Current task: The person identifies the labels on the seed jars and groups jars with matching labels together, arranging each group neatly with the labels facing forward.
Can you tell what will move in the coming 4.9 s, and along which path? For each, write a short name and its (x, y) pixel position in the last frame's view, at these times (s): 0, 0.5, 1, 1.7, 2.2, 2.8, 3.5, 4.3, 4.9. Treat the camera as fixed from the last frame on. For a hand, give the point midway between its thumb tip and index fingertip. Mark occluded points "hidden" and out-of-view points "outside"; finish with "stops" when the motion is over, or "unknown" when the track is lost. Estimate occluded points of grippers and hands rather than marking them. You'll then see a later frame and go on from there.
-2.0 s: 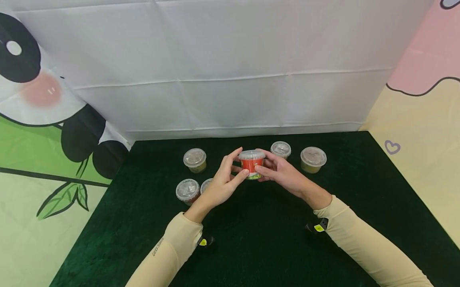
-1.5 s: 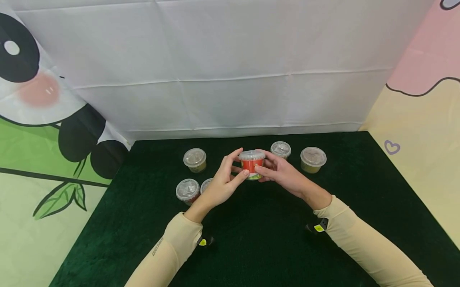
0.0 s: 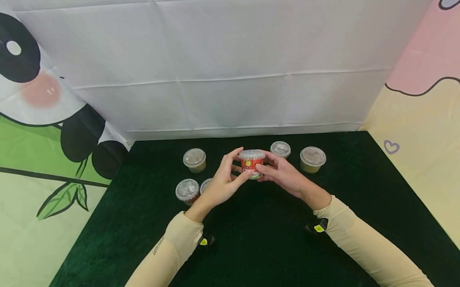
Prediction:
small red-labeled seed jar: (252, 163) (251, 162) (250, 163) (247, 164) (246, 167) (244, 172) (242, 177) (239, 184) (237, 187)
left hand: (240, 159) (238, 157) (235, 156) (232, 157) (231, 160) (229, 166) (229, 174) (226, 183) (225, 187)
right hand: (250, 159) (253, 154) (252, 156) (250, 157) (249, 159) (246, 165) (243, 170) (237, 180) (235, 183)

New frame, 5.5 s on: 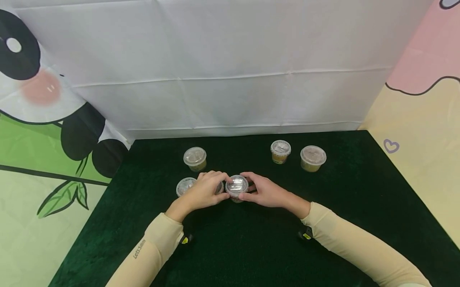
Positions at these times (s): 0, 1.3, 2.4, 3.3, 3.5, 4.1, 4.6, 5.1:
left hand: (225, 189) (225, 191) (242, 180) (274, 160) (273, 158) (270, 154) unknown
right hand: (234, 184) (234, 185) (250, 166) (280, 140) (280, 141) (280, 145) (280, 145) unknown

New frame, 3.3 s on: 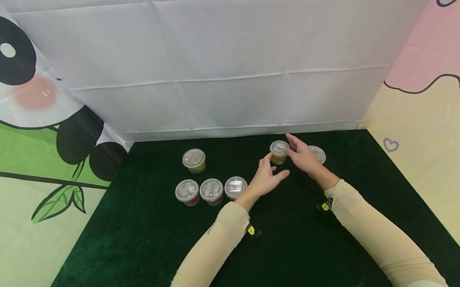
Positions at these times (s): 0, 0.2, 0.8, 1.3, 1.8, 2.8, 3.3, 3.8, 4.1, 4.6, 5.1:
small yellow-labeled seed jar: (279, 152) (279, 152) (279, 151) (279, 151) (280, 151) (280, 144) (276, 140) (269, 143) (266, 144) (262, 149) (254, 158)

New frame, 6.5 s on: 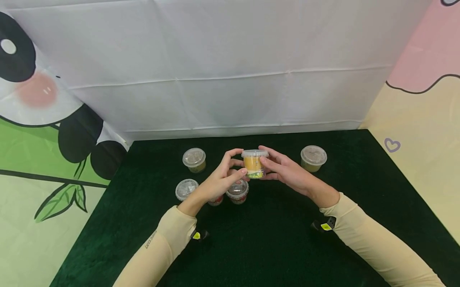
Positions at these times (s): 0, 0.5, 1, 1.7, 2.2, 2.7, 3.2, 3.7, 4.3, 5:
small yellow-labeled seed jar: (254, 163) (255, 163) (255, 163) (253, 162) (252, 163) (252, 161) (251, 163) (251, 162) (247, 161) (230, 156)
left hand: (237, 159) (238, 160) (238, 159) (238, 158) (237, 158) (235, 155) (236, 157) (234, 155) (231, 154) (218, 151)
right hand: (254, 151) (253, 152) (253, 152) (253, 153) (252, 154) (254, 151) (252, 152) (252, 152) (249, 151) (230, 147)

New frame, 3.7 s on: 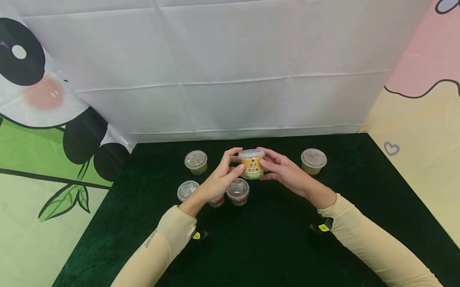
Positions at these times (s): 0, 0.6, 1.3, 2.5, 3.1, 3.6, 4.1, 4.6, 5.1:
small yellow-labeled seed jar: (252, 163) (248, 162) (231, 157) (220, 159) stops
left hand: (235, 157) (233, 156) (219, 153) (210, 158) (210, 161) (209, 161) (213, 160) (250, 154) (296, 160)
right hand: (253, 153) (250, 153) (232, 149) (218, 155) (218, 156) (219, 156) (225, 155) (260, 147) (316, 146)

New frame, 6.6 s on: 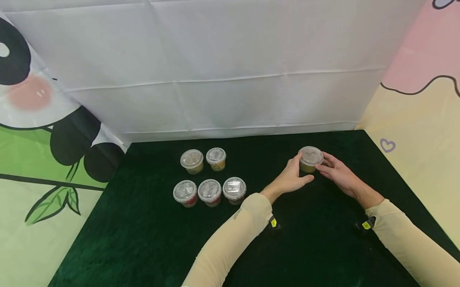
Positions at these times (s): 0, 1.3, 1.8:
wide clear tub of yellow grains: (310, 159) (303, 143) (282, 138)
left hand: (300, 163) (290, 149) (267, 139)
right hand: (311, 157) (303, 142) (287, 140)

